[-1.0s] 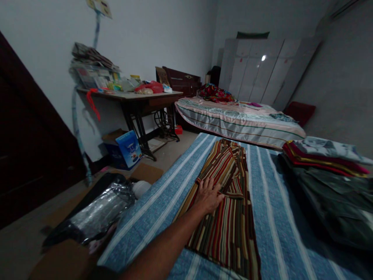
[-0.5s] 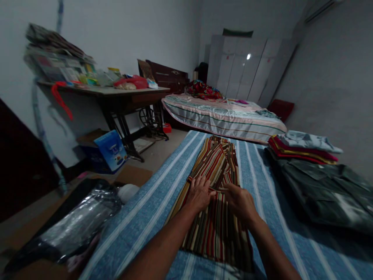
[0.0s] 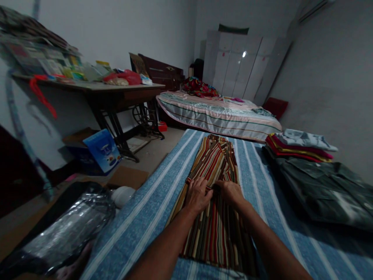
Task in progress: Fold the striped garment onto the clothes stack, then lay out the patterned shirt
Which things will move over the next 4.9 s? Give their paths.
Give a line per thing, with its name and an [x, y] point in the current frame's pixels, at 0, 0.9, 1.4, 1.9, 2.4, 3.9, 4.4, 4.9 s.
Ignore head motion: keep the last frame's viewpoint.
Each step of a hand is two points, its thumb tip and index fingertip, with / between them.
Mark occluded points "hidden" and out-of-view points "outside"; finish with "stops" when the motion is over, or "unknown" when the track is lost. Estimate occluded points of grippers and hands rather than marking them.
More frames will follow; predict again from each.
left hand: [210, 190]/[209, 184] [199, 182]/[200, 182] [198, 182]/[198, 181] [198, 183]/[197, 180] [198, 184]/[198, 181] [203, 189]/[201, 184] stops
right hand: [221, 188]/[215, 186] [225, 187]/[219, 186] [225, 179]/[222, 180] [224, 166]/[225, 169] [226, 167]/[226, 169] [214, 187]/[219, 177] [214, 199]/[217, 186] [212, 208]/[214, 192]

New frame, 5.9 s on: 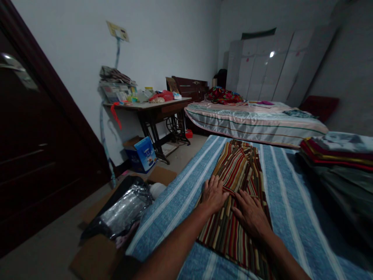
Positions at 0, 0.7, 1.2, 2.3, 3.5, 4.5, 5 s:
striped garment: [234, 194] [234, 192] [233, 190] [235, 191] [236, 190] [236, 189] [239, 186]
left hand: [228, 193]/[223, 183] [218, 205]/[219, 193] [216, 206]/[217, 196] [207, 248]/[216, 236] [213, 249]/[221, 232] [216, 234]/[223, 233] [222, 229]/[227, 226]
right hand: [234, 207]/[235, 193] [233, 205]/[235, 191] [238, 215]/[237, 197] [245, 256]/[236, 240] [234, 241]/[233, 241] [233, 239]/[227, 225] [230, 232]/[232, 233]

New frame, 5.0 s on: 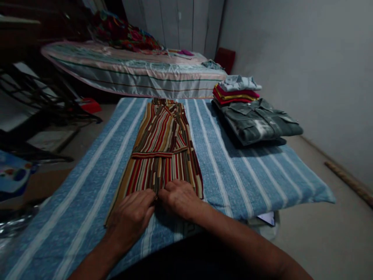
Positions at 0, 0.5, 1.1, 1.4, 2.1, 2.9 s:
left hand: [151, 204]/[157, 197] [155, 203]/[158, 203] [154, 201]/[158, 201] [151, 202]/[156, 204] [151, 197]/[156, 200] [156, 197]/[155, 200]
right hand: [161, 200]/[164, 199] [163, 200]/[165, 199] [170, 216]/[166, 195] [169, 210]/[165, 192] [161, 214]/[154, 192] [162, 193]/[160, 187]

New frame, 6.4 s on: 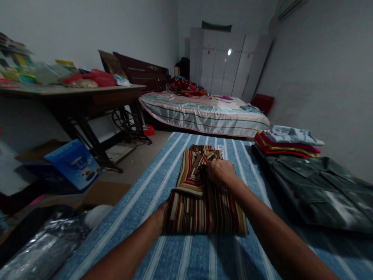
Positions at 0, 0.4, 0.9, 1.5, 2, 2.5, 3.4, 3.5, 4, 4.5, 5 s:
left hand: [194, 196]/[202, 206] [188, 197]/[191, 186] [188, 195]/[189, 182] [185, 178]/[181, 183] [185, 174]/[182, 177] [186, 174]/[185, 175] [188, 169]/[185, 169] [187, 170]/[185, 168] [190, 170]/[191, 169] [203, 174]/[205, 171] [206, 173]/[207, 174]
right hand: [211, 171]/[212, 173] [208, 175]/[211, 176] [207, 172]/[210, 171] [215, 175]/[215, 175] [230, 172]/[233, 176] [228, 174]/[230, 178] [225, 173]/[227, 173] [225, 174]/[227, 173] [225, 174]/[226, 172] [224, 173]/[224, 173] [223, 174]/[223, 172]

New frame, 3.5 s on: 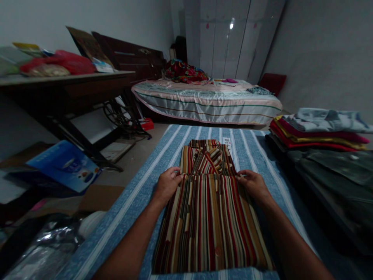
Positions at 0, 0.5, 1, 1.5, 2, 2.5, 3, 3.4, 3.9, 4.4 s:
left hand: [185, 175]/[182, 171] [188, 176]/[190, 173] [205, 179]/[209, 174] [210, 178]/[210, 180] [210, 174]/[210, 177] [209, 172]/[209, 174] [209, 178]/[210, 179] [209, 177]/[210, 181] [210, 179]/[210, 181] [213, 183]/[215, 187]
right hand: [235, 177]/[237, 175] [234, 176]/[235, 172] [233, 176]/[232, 174] [232, 176]/[231, 173] [233, 173]/[231, 173] [237, 173]/[233, 174] [236, 175]/[235, 175] [236, 175]/[235, 175] [236, 175]/[235, 175] [232, 176]/[229, 174]

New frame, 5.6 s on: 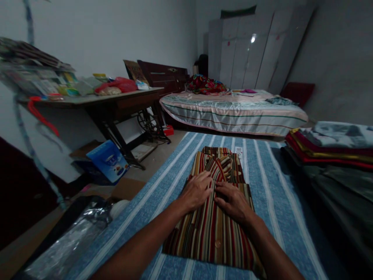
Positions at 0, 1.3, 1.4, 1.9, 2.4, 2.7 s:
left hand: [210, 190]/[214, 184] [177, 219]/[178, 210] [174, 228]/[174, 218] [173, 237]/[173, 232] [177, 237]/[178, 230] [177, 239]/[178, 232]
right hand: [216, 199]/[212, 191] outside/[251, 242] [259, 276]/[259, 242] [264, 255]/[266, 240] [263, 255]/[265, 248] [264, 258]/[268, 269]

